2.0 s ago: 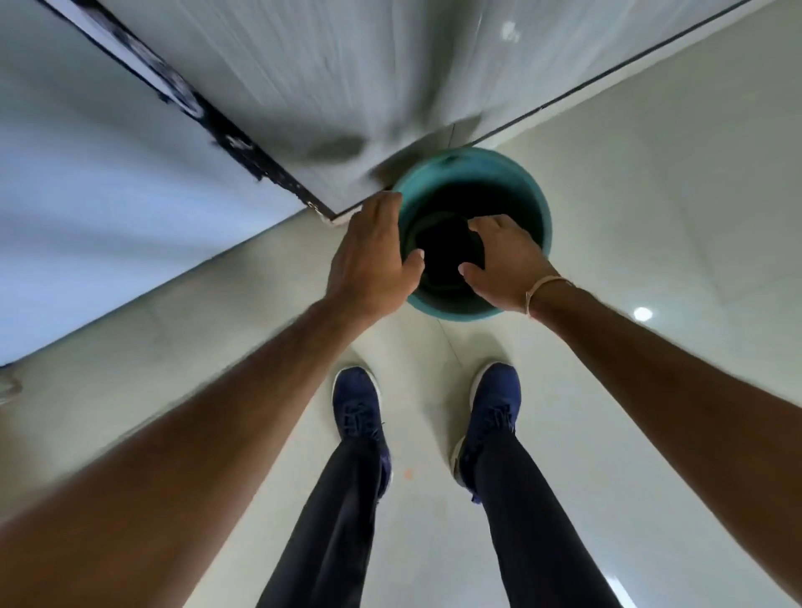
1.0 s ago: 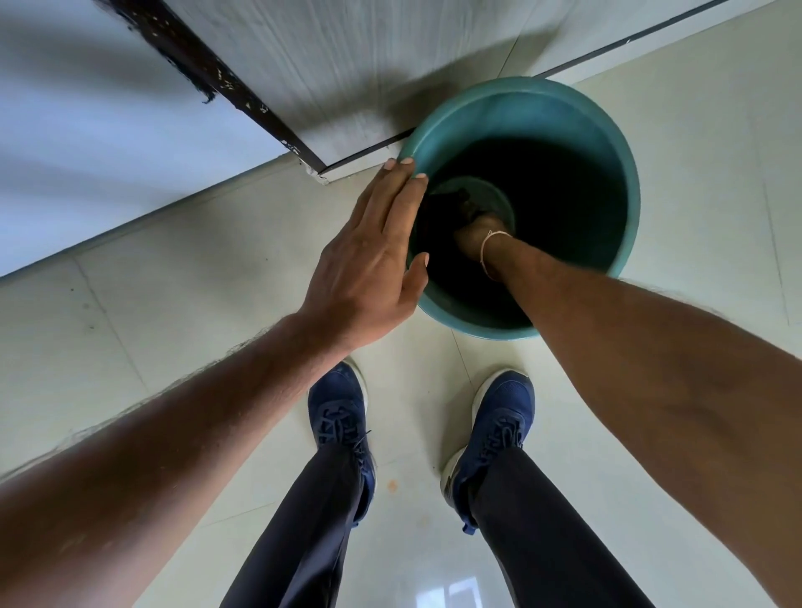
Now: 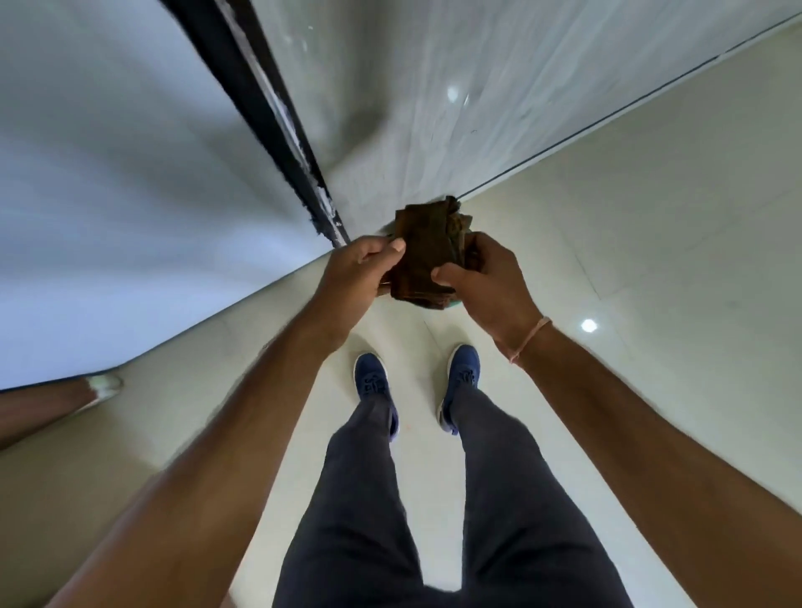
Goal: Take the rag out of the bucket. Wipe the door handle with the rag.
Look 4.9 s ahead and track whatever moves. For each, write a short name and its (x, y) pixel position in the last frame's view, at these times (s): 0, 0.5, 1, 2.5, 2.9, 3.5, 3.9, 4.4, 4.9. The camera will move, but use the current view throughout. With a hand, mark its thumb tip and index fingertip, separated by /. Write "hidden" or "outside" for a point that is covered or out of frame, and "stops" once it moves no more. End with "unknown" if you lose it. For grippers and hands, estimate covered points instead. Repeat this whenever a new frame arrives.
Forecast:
dark brown rag: (430, 253) (173, 416) outside hidden hidden outside hidden hidden hidden
left hand: (399, 244)/(406, 249) (95, 427)/(119, 397) outside unknown
right hand: (439, 280)/(445, 261) (201, 405)/(207, 367) outside unknown

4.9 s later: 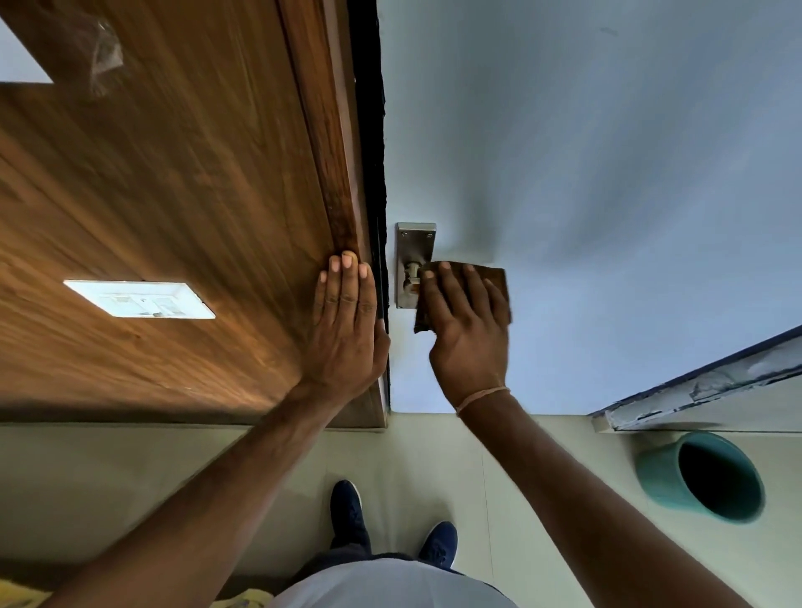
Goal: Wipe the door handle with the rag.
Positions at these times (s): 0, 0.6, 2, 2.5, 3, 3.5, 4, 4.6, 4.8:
dark brown rag: (461, 290) (452, 294) (442, 292) (446, 295) (474, 296) (497, 301) (491, 299) (497, 344) (457, 331)
right hand: (452, 314)/(440, 274) (447, 315)/(432, 274) (436, 322)/(415, 288) (436, 308)/(418, 293) (447, 311)/(441, 304) (471, 314)/(465, 315) (462, 314)/(459, 315) (505, 345)/(504, 332) (470, 329)/(461, 312)

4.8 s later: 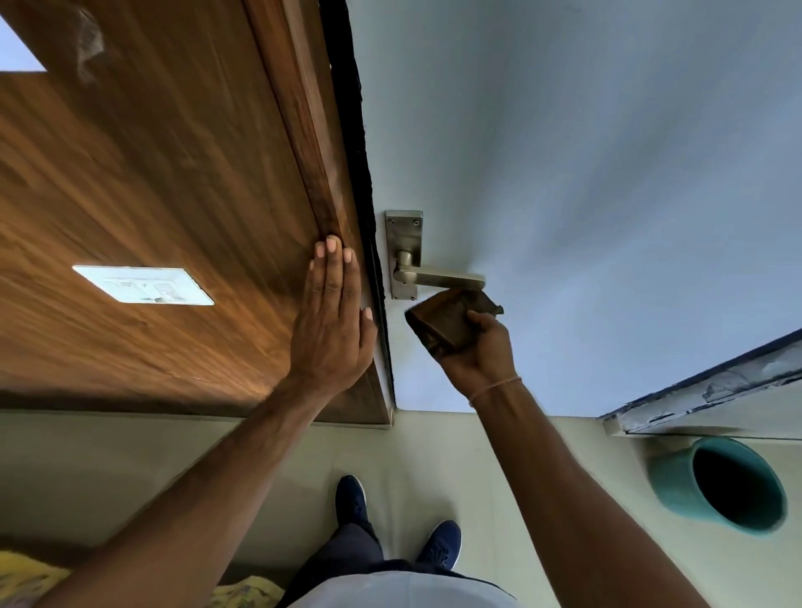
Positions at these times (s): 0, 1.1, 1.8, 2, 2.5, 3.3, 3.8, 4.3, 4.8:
dark brown rag: (449, 320) (459, 286) (439, 283) (489, 280) (438, 271) (406, 276) (396, 273) (393, 274) (401, 274)
right hand: (460, 318)/(453, 301) (451, 303)/(453, 262) (429, 301)/(434, 262) (470, 303)/(474, 268) (446, 300)/(446, 272) (431, 288)/(412, 255) (401, 283)/(382, 271) (411, 281)/(398, 250) (419, 287)/(411, 255)

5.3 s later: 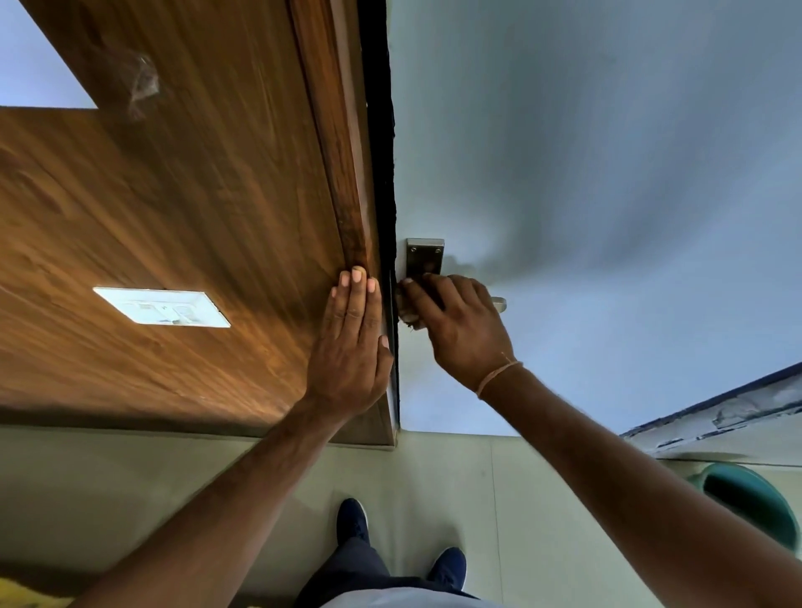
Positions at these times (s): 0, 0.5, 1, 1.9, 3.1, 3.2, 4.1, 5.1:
dark brown rag: (417, 302) (429, 301) (448, 305) (445, 302) (439, 316) (436, 313) (432, 303) (491, 307)
right hand: (436, 314)/(419, 280) (432, 324)/(442, 298) (450, 316)/(464, 302) (469, 315)/(456, 280) (440, 340)/(435, 300) (439, 338)/(438, 297) (425, 324)/(422, 288) (498, 327)/(509, 304)

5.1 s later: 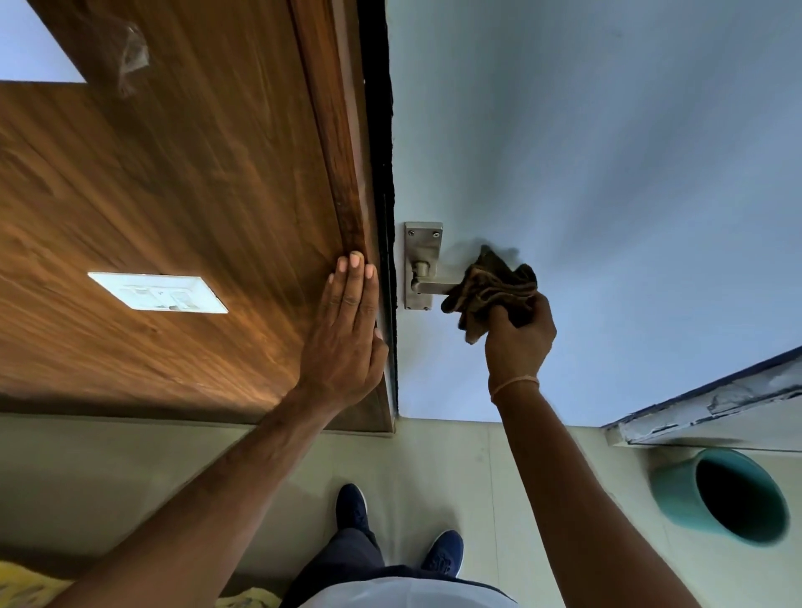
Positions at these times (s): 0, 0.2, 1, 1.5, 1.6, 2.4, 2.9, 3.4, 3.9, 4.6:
dark brown rag: (490, 292) (464, 291) (410, 284) (409, 289) (416, 284) (410, 288) (459, 286) (489, 288) (482, 305) (446, 307)
right hand: (497, 312)/(508, 289) (479, 295)/(469, 274) (425, 287)/(424, 268) (425, 283)/(421, 268) (434, 285)/(435, 262) (424, 284)/(423, 267) (482, 291)/(479, 276) (493, 296)/(489, 285) (480, 313)/(491, 293) (449, 329)/(452, 300)

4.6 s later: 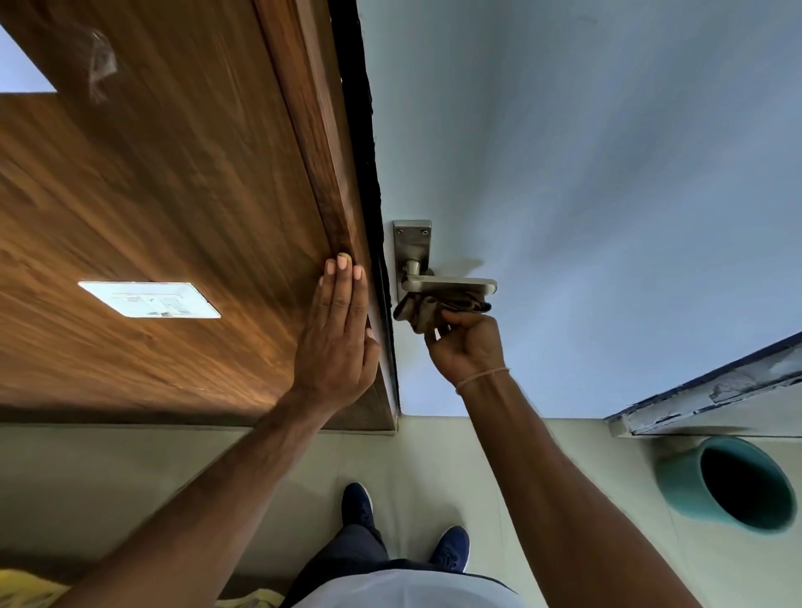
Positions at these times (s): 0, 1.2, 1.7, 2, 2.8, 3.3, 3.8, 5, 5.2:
dark brown rag: (439, 305) (441, 309) (433, 326) (430, 338) (425, 313) (423, 310) (418, 314) (449, 274) (445, 277)
right hand: (442, 327)/(444, 297) (440, 344)/(448, 299) (457, 343)/(436, 316) (450, 334)/(439, 323) (446, 319)/(432, 283) (437, 317)/(429, 289) (432, 315)/(427, 294) (448, 276)/(439, 277) (453, 282)/(436, 267)

